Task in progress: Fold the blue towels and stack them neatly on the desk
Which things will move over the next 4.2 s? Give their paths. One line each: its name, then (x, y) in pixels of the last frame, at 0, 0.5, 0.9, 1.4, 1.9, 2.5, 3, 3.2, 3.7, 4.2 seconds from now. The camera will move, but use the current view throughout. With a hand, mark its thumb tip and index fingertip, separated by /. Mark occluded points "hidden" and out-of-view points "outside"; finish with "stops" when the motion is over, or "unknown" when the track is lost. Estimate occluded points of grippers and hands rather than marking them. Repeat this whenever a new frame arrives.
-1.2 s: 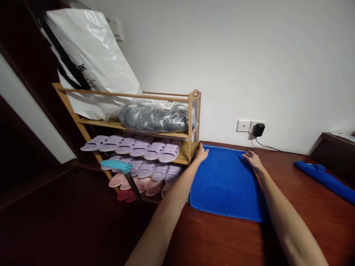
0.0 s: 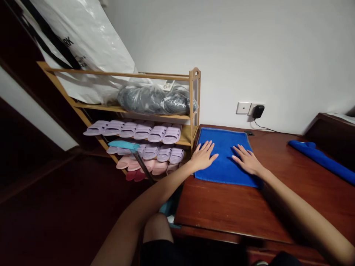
blue towel: (225, 155) (225, 156) (226, 149) (226, 144) stops
blue towel: (324, 160) (324, 160) (324, 160) (324, 160) (320, 158) (269, 202) (256, 207) (250, 217) (240, 221) (246, 223)
left hand: (217, 154)/(214, 144) (215, 163)/(214, 152) (217, 165)/(219, 153) (216, 159)/(217, 148) (215, 157)/(217, 147) (236, 177)/(241, 165) (236, 239)/(250, 222) (212, 240)/(225, 223) (203, 228)/(209, 222) (212, 184)/(217, 185)
right hand: (233, 156)/(234, 146) (236, 165)/(235, 154) (234, 165)/(234, 153) (267, 159)/(267, 150) (317, 168)/(325, 174) (278, 202)/(270, 184) (275, 212)/(270, 191) (280, 237)/(273, 214) (270, 240)/(263, 209) (271, 248)/(264, 225)

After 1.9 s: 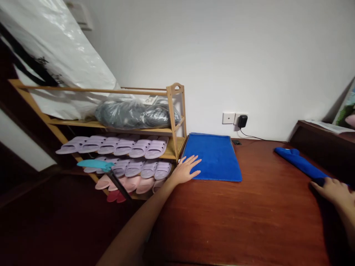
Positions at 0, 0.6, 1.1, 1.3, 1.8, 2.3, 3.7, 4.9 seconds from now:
blue towel: (305, 166) (250, 224) (237, 231) (229, 246) (218, 253) (224, 255) (224, 231) (231, 226)
left hand: (200, 172)/(202, 161) (218, 195)/(223, 180) outside/(231, 252) outside/(202, 256) (178, 265)/(185, 255) (192, 205)/(198, 206) (209, 216)/(211, 193) (220, 242)/(220, 207)
right hand: (303, 177)/(313, 182) (261, 223)/(253, 200) (262, 234)/(256, 208) (268, 265)/(259, 236) outside/(247, 232) outside/(247, 254) (214, 204)/(212, 195) (241, 220)/(237, 200)

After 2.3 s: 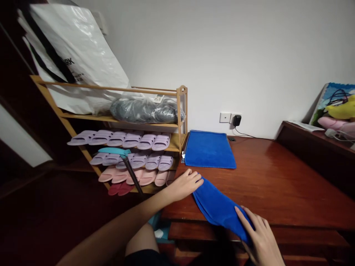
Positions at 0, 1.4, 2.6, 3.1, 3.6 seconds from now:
blue towel: (222, 208) (219, 197) (226, 194) (232, 203) (234, 199)
left hand: (196, 182)/(201, 183) (210, 191)/(211, 175) (219, 206)/(218, 184) (189, 215)/(196, 189) (188, 181)/(191, 174)
right hand: (246, 232)/(238, 210) (213, 183)/(211, 178) (234, 194)/(231, 181) (265, 204)/(258, 189) (271, 188)/(267, 177)

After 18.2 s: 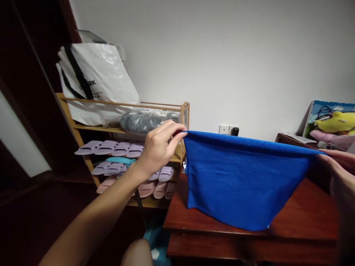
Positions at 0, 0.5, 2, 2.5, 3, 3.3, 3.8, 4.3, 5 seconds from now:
blue towel: (241, 177) (231, 188) (214, 195) (214, 194) (212, 192) (213, 191) (215, 192) (214, 193) (211, 194)
left hand: (185, 133)/(188, 133) (182, 133)/(181, 133) (205, 167)/(204, 160) (204, 178)/(203, 166) (199, 213)/(206, 194) (194, 222)/(203, 201) (184, 224)/(195, 206) (182, 225)/(193, 208) (181, 226)/(192, 208)

